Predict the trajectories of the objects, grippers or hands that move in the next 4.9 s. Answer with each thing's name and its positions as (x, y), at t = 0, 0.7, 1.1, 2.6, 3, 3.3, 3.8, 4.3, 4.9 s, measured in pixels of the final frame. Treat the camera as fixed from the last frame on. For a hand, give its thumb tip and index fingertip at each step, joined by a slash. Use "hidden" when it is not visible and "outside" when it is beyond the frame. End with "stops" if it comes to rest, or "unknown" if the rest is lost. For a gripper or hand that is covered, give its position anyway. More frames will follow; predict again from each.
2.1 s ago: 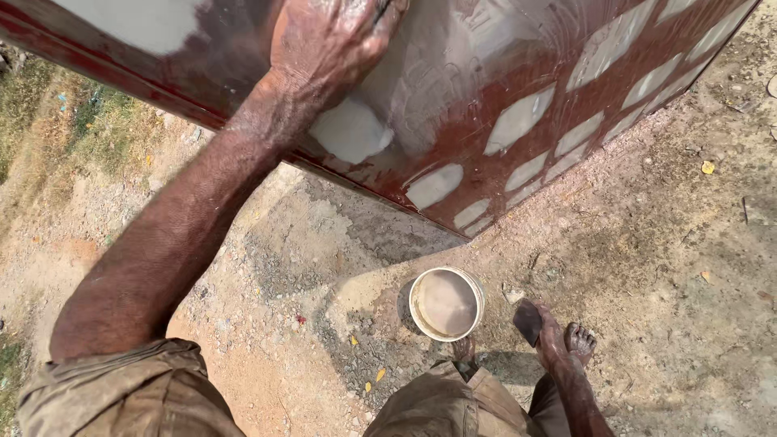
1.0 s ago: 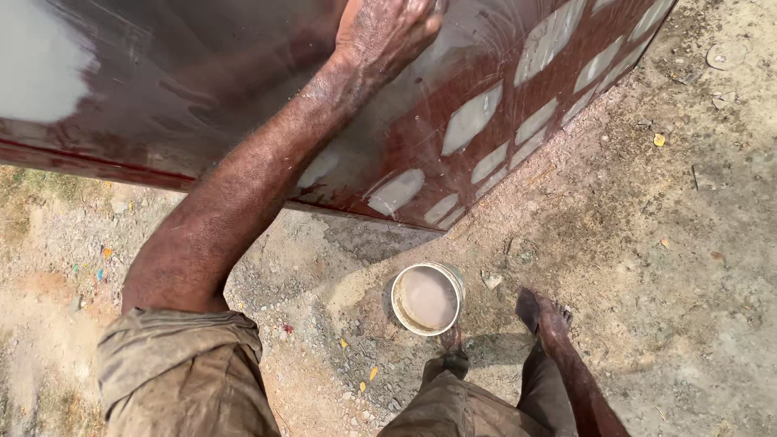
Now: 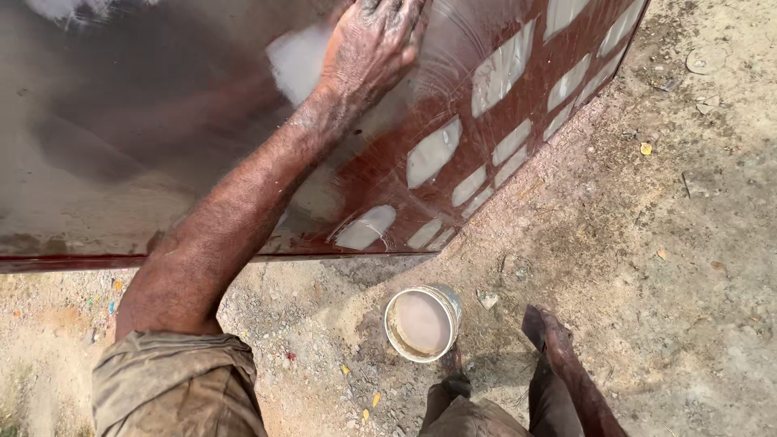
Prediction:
folded dark sandpaper: (533, 325) (502, 378) (491, 408) (585, 315) (614, 305) (618, 279) (688, 232) (541, 136) outside
small wet grey rag: hidden (417, 313) (434, 322) hidden hidden hidden hidden (377, 137) (380, 210)
left hand: (418, 72)/(440, 3) (424, 300)/(426, 297) (442, 312)/(440, 307) (431, 2)/outside (427, 142)/(446, 118) unknown
right hand: (543, 292)/(526, 289) (500, 370)/(498, 355) (489, 395)/(494, 386) (580, 295)/(575, 283) (616, 287)/(611, 273) (623, 269)/(617, 252) (688, 217)/(682, 195) (536, 140)/(560, 111) (373, 18)/outside

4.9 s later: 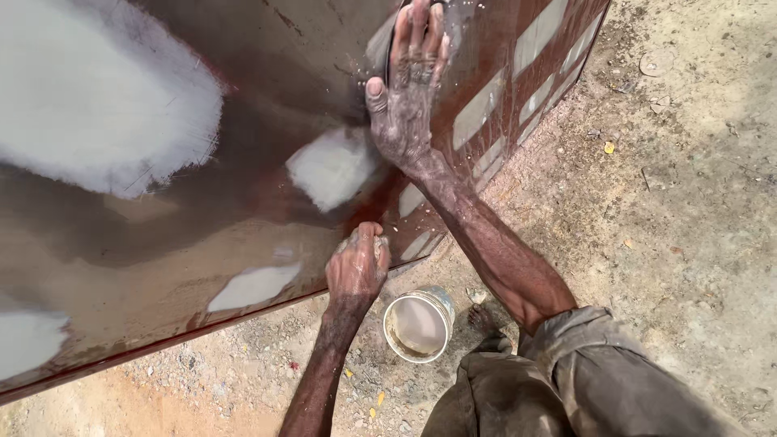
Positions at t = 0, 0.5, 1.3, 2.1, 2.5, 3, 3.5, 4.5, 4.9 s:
folded dark sandpaper: (403, 36) (400, 50) (395, 69) (505, 54) (540, 187) (542, 233) (548, 235) (557, 246) (570, 254)
small wet grey rag: (379, 246) (389, 313) (410, 315) hidden hidden hidden hidden hidden hidden
left hand: (381, 239)/(375, 229) (403, 307)/(401, 295) (422, 309)/(422, 292) (363, 247)/(350, 230) (347, 96)/(354, 55) (443, 143)/(462, 104) unknown
right hand: (361, 91)/(390, 32) (356, 142)/(359, 74) (361, 148)/(350, 95) (491, 92)/(505, 51) (539, 176)/(543, 156) (546, 217)/(541, 206) (558, 221)/(550, 217) (565, 223)/(553, 225) (571, 228)/(558, 226)

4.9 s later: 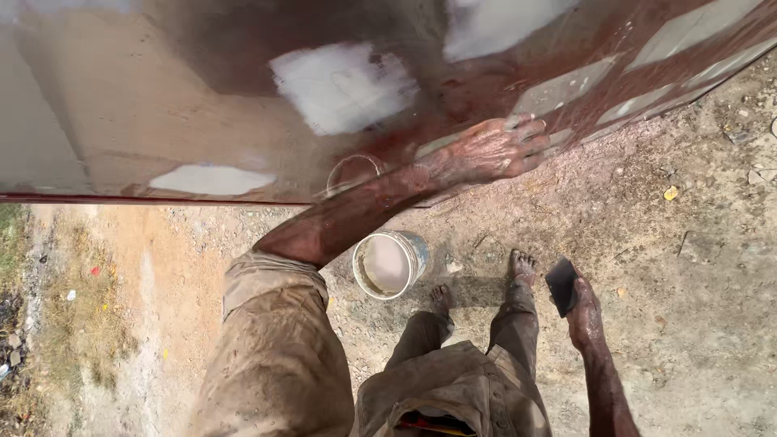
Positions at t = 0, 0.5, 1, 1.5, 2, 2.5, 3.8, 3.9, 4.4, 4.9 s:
folded dark sandpaper: (561, 286) (476, 315) (459, 345) (460, 336) hidden hidden outside outside outside outside
small wet grey rag: hidden hidden hidden (394, 280) (526, 40) hidden hidden outside (470, 52) (481, 92)
left hand: (522, 156)/(546, 135) (394, 265)/(398, 266) (404, 263)/(401, 263) (406, 275)/(409, 268) (487, 87)/(515, 48) outside outside outside (539, 12)/outside (508, 92)/(528, 57)
right hand: (579, 266)/(567, 254) (480, 312)/(492, 290) (462, 340)/(466, 329) (465, 331)/(465, 320) (529, 287)/(534, 269) (651, 237)/(646, 215) outside outside outside outside

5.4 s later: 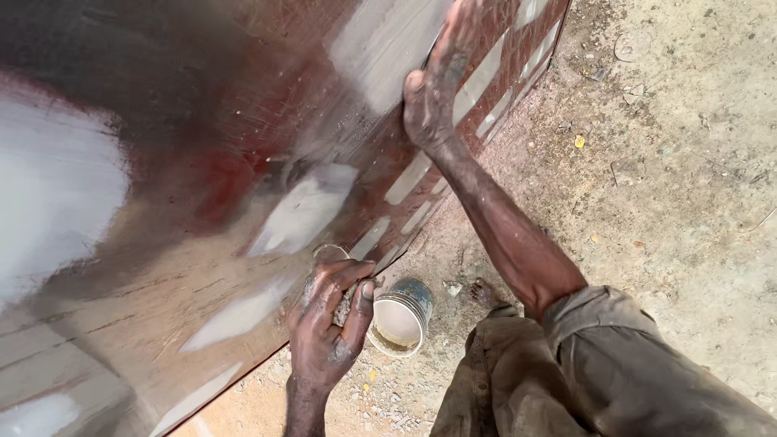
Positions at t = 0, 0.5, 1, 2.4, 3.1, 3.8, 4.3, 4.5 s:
folded dark sandpaper: (337, 101) (327, 101) (315, 100) (361, 107) (324, 72) (358, 109) (365, 123) (367, 128)
small wet grey rag: (344, 308) (366, 331) (401, 311) (422, 307) (431, 309) (435, 316) (419, 326) (431, 312)
left hand: (366, 283)/(368, 268) (352, 298)/(370, 295) (384, 296)/(400, 298) (418, 293)/(429, 294) (429, 295)/(439, 296) (432, 301)/(441, 301) stops
right hand: (410, 81)/(454, 29) (410, 42)/outside (305, 131)/(328, 51) (356, 126)/(394, 68) (342, 100)/(370, 40) (332, 130)/(364, 74) (397, 47)/outside (360, 148)/(401, 84)

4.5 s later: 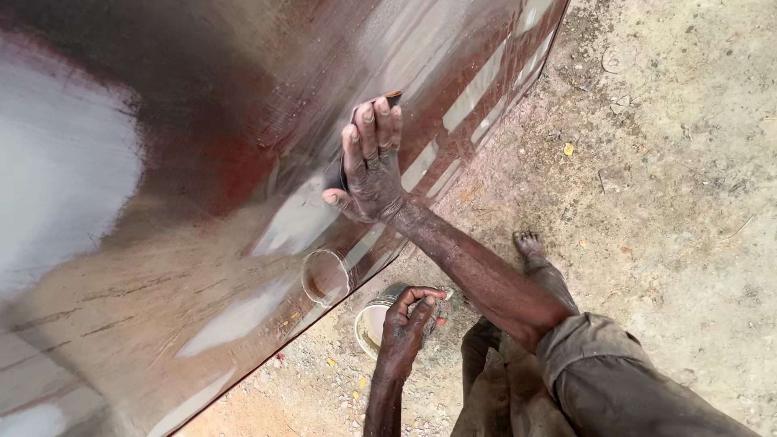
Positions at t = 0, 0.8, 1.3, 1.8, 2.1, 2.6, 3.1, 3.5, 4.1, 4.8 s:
folded dark sandpaper: (370, 127) hidden hidden hidden hidden (355, 67) (382, 35) (405, 9) outside outside
small wet grey rag: (429, 316) (422, 318) (430, 317) (426, 320) (411, 335) (408, 338) (405, 335) (408, 332) (412, 317) (449, 252)
left hand: (426, 305)/(436, 305) (425, 299)/(432, 297) (430, 302)/(439, 302) (426, 303)/(434, 303) (412, 316)/(421, 315) (407, 324)/(416, 321) (407, 315)/(413, 315) (407, 320)/(413, 317) (414, 295)/(421, 296) (452, 230)/(452, 227)
right hand: (362, 148)/(406, 84) (375, 59)/outside (376, 100)/(430, 39) (396, 85)/(444, 50) (412, 102)/(441, 95) (346, 131)/(387, 78) (365, 110)/(407, 75) (369, 111)/(406, 69) (402, 9)/outside outside

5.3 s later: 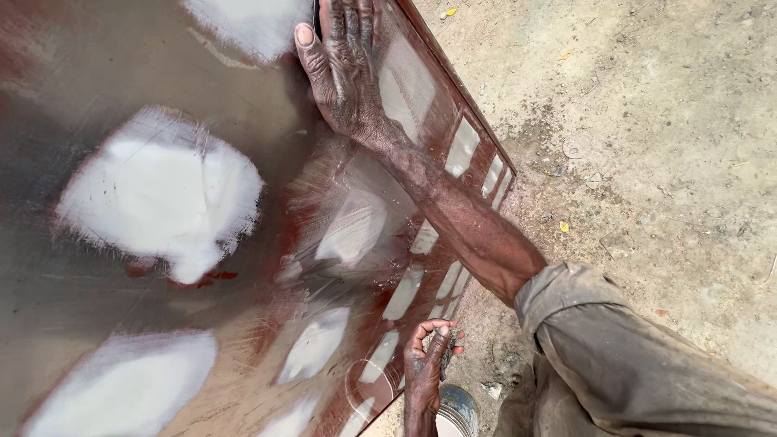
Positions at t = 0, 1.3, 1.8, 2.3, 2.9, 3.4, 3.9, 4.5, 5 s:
folded dark sandpaper: (325, 17) (349, 41) hidden hidden hidden hidden (366, 135) hidden hidden
small wet grey rag: (446, 348) (456, 352) (460, 366) (458, 369) (451, 367) (472, 350) (462, 348) (449, 359) (454, 346)
left hand: (445, 328)/(447, 327) (453, 332)/(455, 330) (457, 347)/(460, 346) (456, 350)/(459, 348) (449, 350)/(452, 349) (467, 335)/(469, 334) (456, 332)/(461, 331) (445, 338)/(448, 335) (449, 329)/(453, 328)
right hand: (337, 69)/(362, 25) (369, 90)/(400, 45) (385, 90)/(420, 47) (399, 150)/(431, 123) (403, 67)/(437, 38) (378, 107)/(408, 64) (361, 183)/(381, 129) (417, 96)/(447, 83) (396, 80)/(430, 49)

